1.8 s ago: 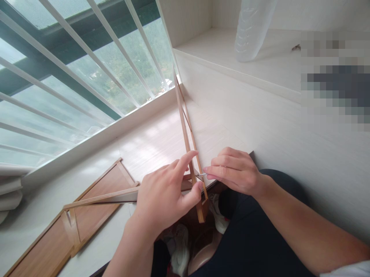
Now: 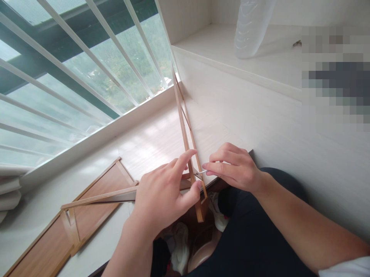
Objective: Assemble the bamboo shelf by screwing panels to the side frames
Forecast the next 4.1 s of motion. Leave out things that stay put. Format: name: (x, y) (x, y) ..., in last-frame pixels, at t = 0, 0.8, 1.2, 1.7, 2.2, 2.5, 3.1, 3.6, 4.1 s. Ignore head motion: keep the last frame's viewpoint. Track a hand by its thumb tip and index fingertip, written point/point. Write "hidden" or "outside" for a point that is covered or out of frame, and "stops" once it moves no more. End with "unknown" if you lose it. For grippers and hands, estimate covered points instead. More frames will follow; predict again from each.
right hand: (208, 172)/(204, 171) (207, 177)/(204, 175) (205, 171)/(210, 181) (209, 173)/(210, 175) (208, 174)/(205, 173) (207, 175)/(206, 173) (207, 172)/(209, 178) (207, 174)/(205, 174) (207, 173)/(204, 173)

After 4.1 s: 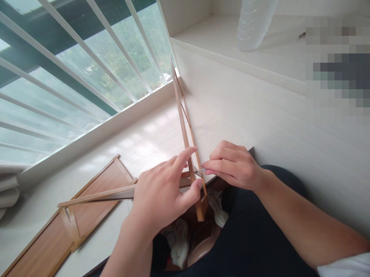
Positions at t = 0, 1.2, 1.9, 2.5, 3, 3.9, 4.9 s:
small metal hex key: (202, 171) (207, 166) (202, 172) (203, 170) (206, 164) (201, 171) (201, 171)
right hand: (207, 171)/(204, 171) (210, 169)/(212, 172) (207, 173)/(205, 173) (204, 173)/(206, 175) (209, 167)/(210, 169) (206, 174)/(203, 172) (205, 170)/(201, 172)

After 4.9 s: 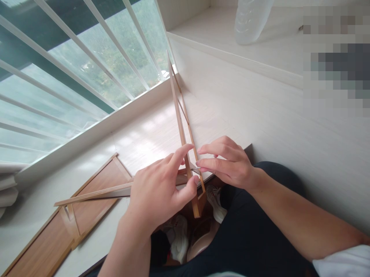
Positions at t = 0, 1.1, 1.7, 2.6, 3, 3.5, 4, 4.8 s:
small metal hex key: (198, 168) (203, 162) (197, 169) (202, 167) stops
right hand: (202, 168)/(198, 169) (204, 166)/(207, 170) (201, 171)/(200, 170) (200, 175)/(198, 168) (202, 175)/(201, 165) (211, 171)/(202, 157) (212, 173)/(205, 166) (211, 170)/(206, 171)

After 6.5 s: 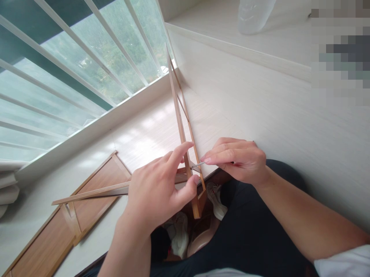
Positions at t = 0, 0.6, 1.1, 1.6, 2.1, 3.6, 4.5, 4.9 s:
right hand: (213, 162)/(205, 167) (214, 168)/(205, 173) (209, 167)/(202, 165) (207, 172)/(202, 165) (209, 167)/(214, 177) (209, 168)/(209, 169) (207, 170)/(206, 170) (208, 169)/(217, 176)

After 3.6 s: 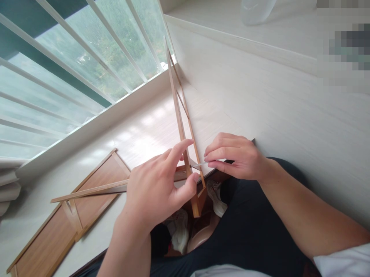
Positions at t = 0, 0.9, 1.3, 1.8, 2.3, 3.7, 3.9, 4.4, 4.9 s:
right hand: (209, 166)/(209, 167) (207, 168)/(206, 167) (208, 167)/(217, 174) (208, 168)/(205, 167) (207, 169)/(200, 167) (206, 168)/(202, 169) (207, 167)/(202, 168) (206, 167)/(202, 166) (204, 169)/(203, 165)

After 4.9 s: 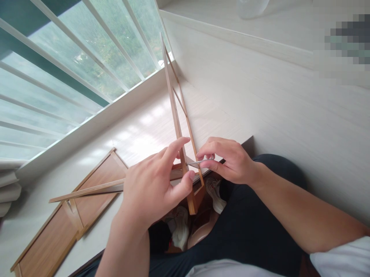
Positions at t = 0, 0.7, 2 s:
small metal hex key: (202, 161) (222, 203) hidden
left hand: (191, 169)/(186, 142) (190, 169)/(186, 143) (183, 178)/(178, 153)
right hand: (200, 167)/(199, 163) (202, 157)/(206, 158) (199, 153)/(207, 157)

